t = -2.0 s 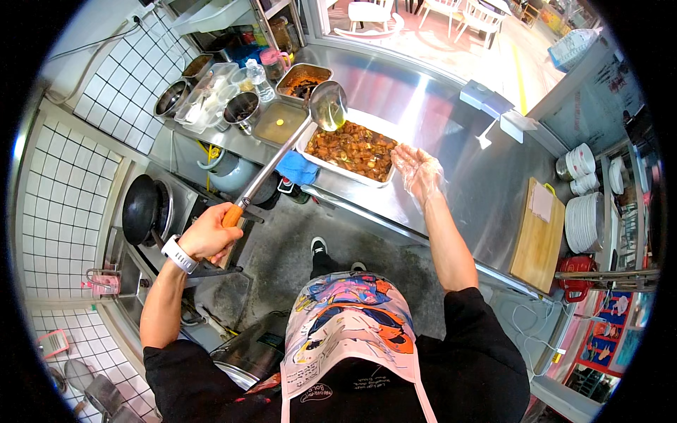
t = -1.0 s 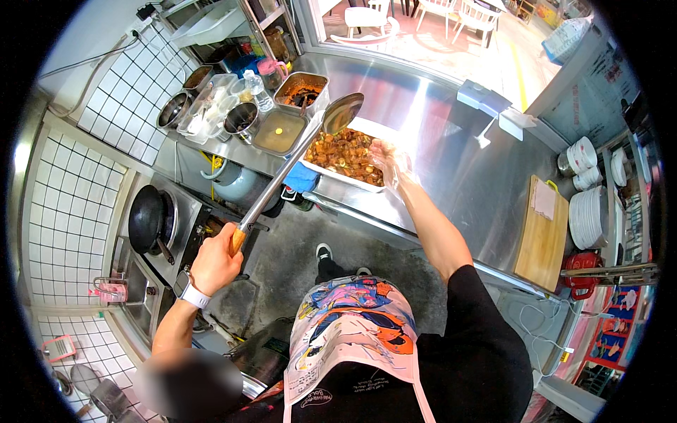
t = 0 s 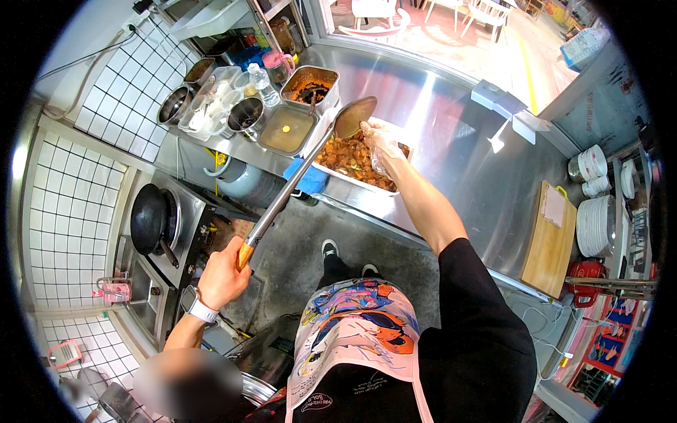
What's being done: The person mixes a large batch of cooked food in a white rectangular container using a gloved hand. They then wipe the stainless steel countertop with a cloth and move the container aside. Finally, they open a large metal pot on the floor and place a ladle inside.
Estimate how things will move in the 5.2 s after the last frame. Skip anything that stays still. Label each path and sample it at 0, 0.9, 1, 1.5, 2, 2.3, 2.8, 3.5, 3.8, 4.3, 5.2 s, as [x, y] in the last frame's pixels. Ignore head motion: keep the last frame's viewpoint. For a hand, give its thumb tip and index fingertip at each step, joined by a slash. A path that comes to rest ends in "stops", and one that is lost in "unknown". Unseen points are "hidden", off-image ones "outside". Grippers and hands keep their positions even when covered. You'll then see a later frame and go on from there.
long steel ladle with wooden handle: [304, 167] [312, 161] [311, 160] [303, 169] [190, 201] [134, 247] [154, 221] [157, 233] stops
white rectangular container of sauced meat: [358, 158] [358, 158] [358, 158] [358, 158] [358, 158] [358, 158] [358, 158] [358, 158] [365, 155] [416, 178] [428, 182]
left hand: [246, 265]/[242, 252] [267, 256]/[261, 249] [269, 253]/[263, 248] [286, 268]/[278, 260] [214, 282]/[214, 279] [167, 275]/[165, 275] [173, 240]/[170, 248] [261, 215]/[267, 214] [320, 169]/[314, 158] [373, 206]/[362, 189] [385, 206]/[379, 187]
right hand: [360, 123]/[360, 124] [352, 133]/[352, 131] [349, 135]/[349, 135] [376, 156]/[377, 156] [375, 153]/[376, 145] [374, 157]/[373, 148] [363, 157]/[366, 137] [347, 173]/[342, 164] [385, 186]/[378, 185] [425, 195]/[440, 164] [437, 195]/[423, 174]

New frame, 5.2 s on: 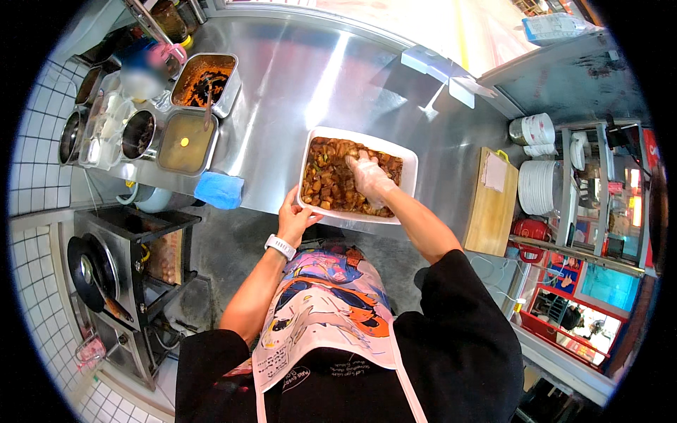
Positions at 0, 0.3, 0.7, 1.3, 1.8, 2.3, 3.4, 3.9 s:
right hand: [367, 183]/[348, 160] [342, 190]/[333, 166] [329, 202]/[308, 169] [331, 184]/[331, 157] [318, 199]/[315, 181] [359, 184]/[340, 160] [383, 201]/[367, 171] [337, 174]/[343, 155]

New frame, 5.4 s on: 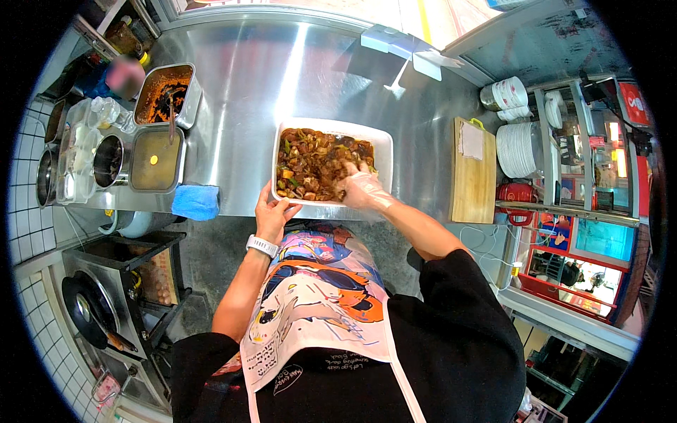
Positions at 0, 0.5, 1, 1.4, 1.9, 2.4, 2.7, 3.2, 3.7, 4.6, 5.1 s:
right hand: [348, 199]/[338, 187] [343, 181]/[349, 158] [340, 167]/[340, 150] [333, 194]/[345, 149] [319, 166]/[322, 149] [332, 181]/[317, 169] [348, 161]/[352, 142] [335, 165]/[332, 166] [313, 176]/[310, 160] [309, 165]/[314, 151] [344, 185]/[327, 172]

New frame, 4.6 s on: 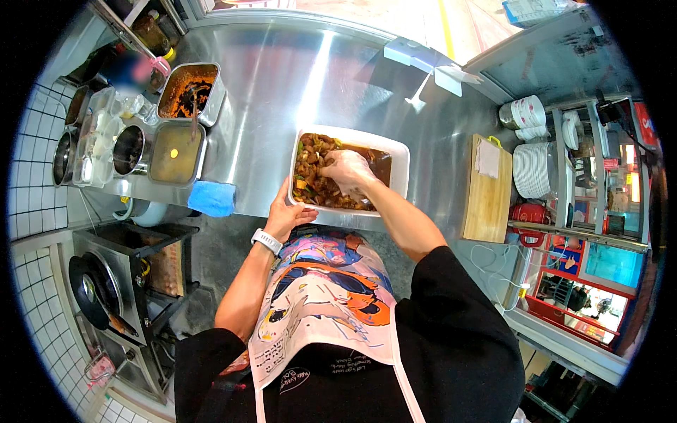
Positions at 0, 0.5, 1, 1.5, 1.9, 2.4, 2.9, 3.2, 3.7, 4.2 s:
right hand: [326, 172]/[332, 158] [359, 194]/[343, 180] [318, 158]/[323, 144] [348, 196]/[335, 187] [345, 180]/[328, 167] [303, 174]/[302, 162] [343, 196]/[330, 190] [337, 182]/[325, 173] [303, 193]/[302, 174] [345, 193]/[336, 191]

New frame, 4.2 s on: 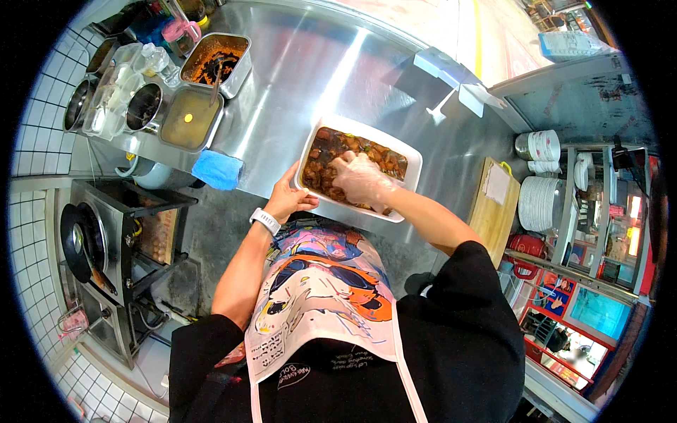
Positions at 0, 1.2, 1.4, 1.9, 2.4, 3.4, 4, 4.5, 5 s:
right hand: [351, 190]/[342, 186] [350, 170]/[362, 147] [345, 179]/[347, 158] [354, 184]/[341, 172] [377, 171]/[386, 155] [352, 158]/[350, 157] [343, 187]/[336, 183] [383, 155]/[383, 154] [318, 141]/[325, 133]

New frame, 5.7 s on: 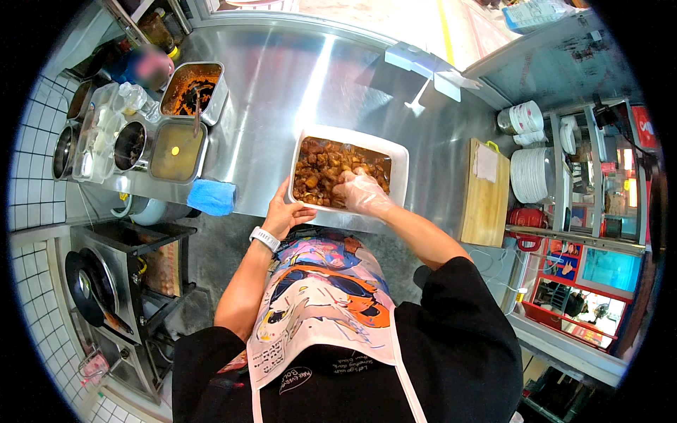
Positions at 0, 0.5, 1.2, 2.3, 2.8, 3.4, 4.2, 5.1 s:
right hand: [348, 198]/[336, 191] [346, 180]/[334, 174] [306, 197]/[305, 182] [347, 197]/[327, 187] [340, 167]/[330, 148] [331, 197]/[320, 186] [354, 192]/[339, 189] [348, 191]/[341, 191]

